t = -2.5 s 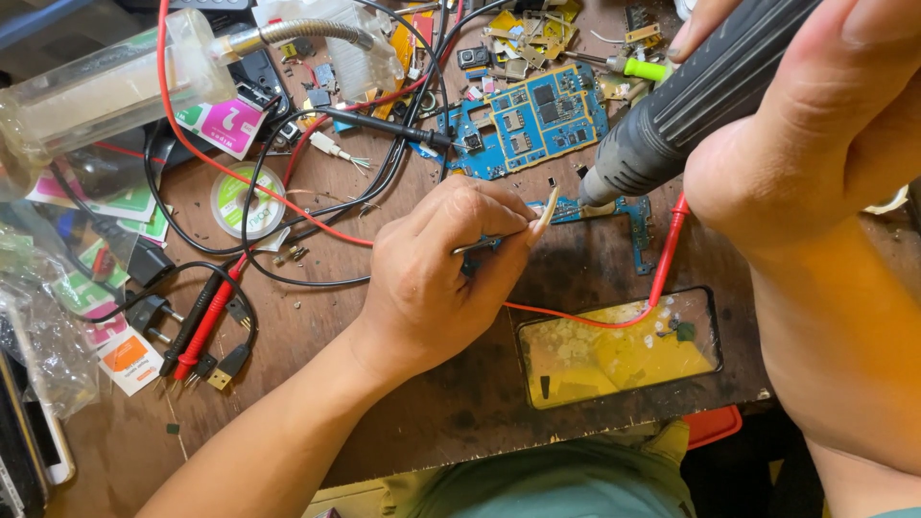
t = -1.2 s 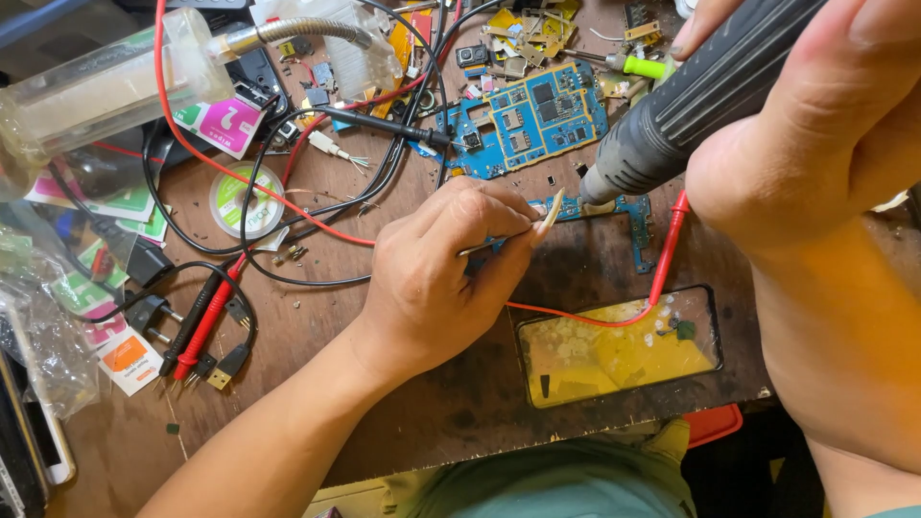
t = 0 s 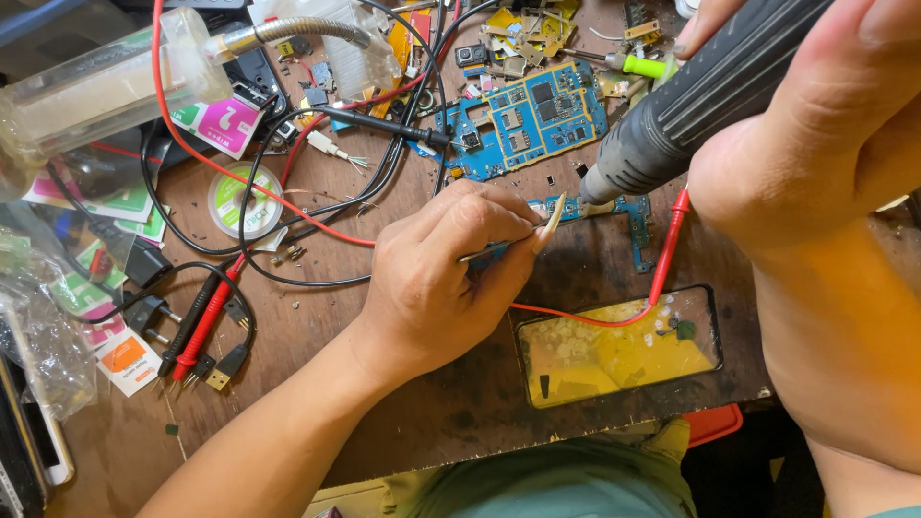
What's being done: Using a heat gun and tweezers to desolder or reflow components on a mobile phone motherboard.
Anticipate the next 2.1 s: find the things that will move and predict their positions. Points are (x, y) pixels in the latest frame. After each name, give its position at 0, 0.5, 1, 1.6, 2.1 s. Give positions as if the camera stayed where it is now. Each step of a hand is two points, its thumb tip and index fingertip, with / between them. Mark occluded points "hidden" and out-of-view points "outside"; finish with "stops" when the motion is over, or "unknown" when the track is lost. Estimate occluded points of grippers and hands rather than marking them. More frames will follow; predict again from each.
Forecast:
right hand: (737, 88)/(719, 81) outside/(802, 0) outside/(797, 4) outside outside/(752, 55)

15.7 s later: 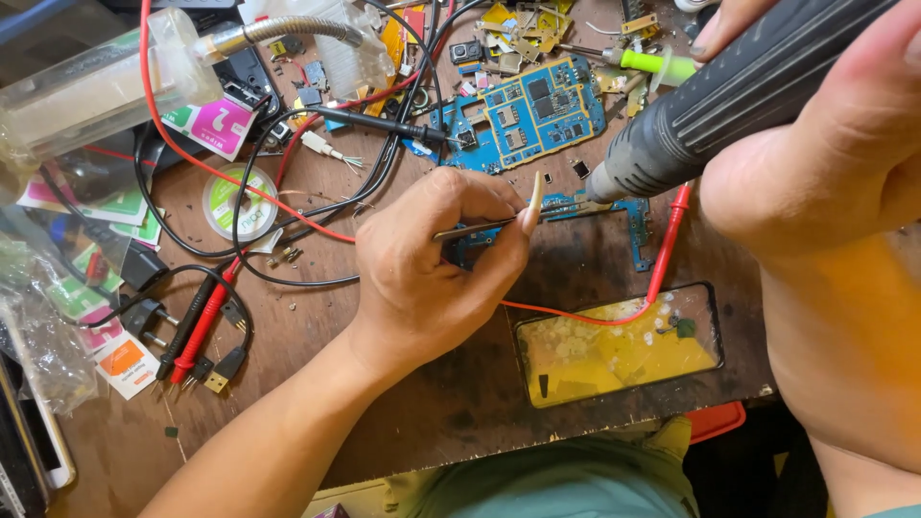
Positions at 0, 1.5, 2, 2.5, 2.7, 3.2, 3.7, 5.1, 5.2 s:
dark gray heat gun: (751, 85) (752, 88) (803, 73) (913, 95) outside outside outside (914, 74) (914, 74)
metal tweezers: (504, 223) (508, 221) (502, 226) (513, 225) (525, 230) (526, 225) (523, 221) stops
left hand: (524, 207)/(503, 223) (530, 208)/(508, 224) (522, 208)/(502, 228) (540, 212)/(517, 220) (552, 218)/(530, 226) (549, 214)/(529, 222) stops
right hand: outside/(824, 66) (918, 27)/(822, 79) outside/(861, 65) unknown

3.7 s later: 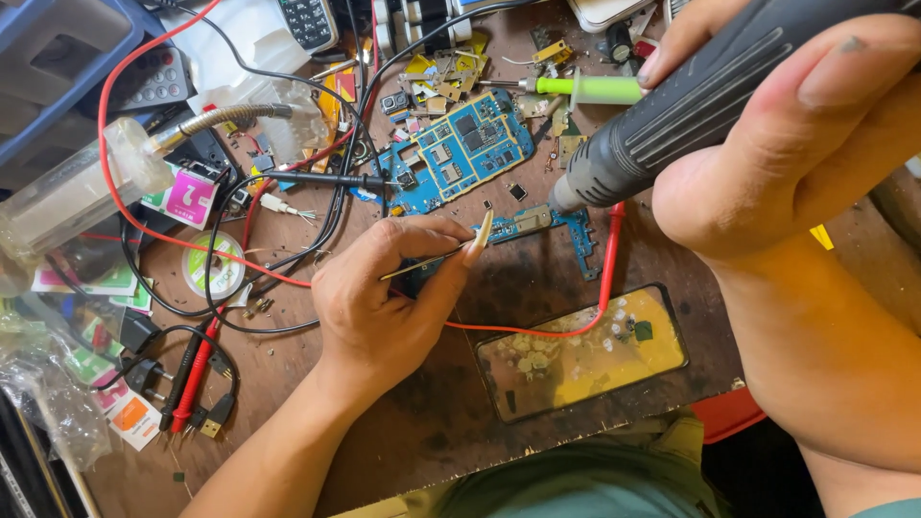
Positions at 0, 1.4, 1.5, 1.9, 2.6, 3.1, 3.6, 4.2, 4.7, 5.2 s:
dark gray heat gun: (727, 83) (722, 94) (723, 95) (720, 96) (727, 103) (794, 71) (855, 38) (861, 42) (843, 29) (802, 63)
right hand: (811, 50)/(802, 57) (820, 60)/(785, 71) (830, 56)/(785, 69) (808, 96)/(793, 90) (809, 83)/(817, 78) (818, 107)/outside (788, 110)/outside (864, 83)/outside (811, 78)/outside (836, 70)/outside

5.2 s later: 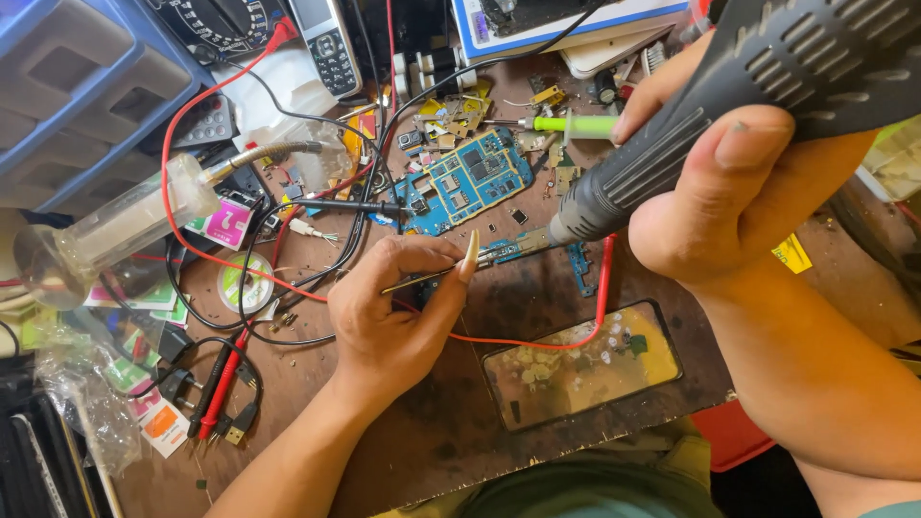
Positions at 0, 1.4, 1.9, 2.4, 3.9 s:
dark gray heat gun: (719, 104) (689, 153) (691, 155) (691, 156) (708, 146)
right hand: (741, 109)/(776, 13) (674, 212)/(653, 224) (680, 202)/(643, 189) (678, 220)/(660, 223) (654, 142)/(677, 144)

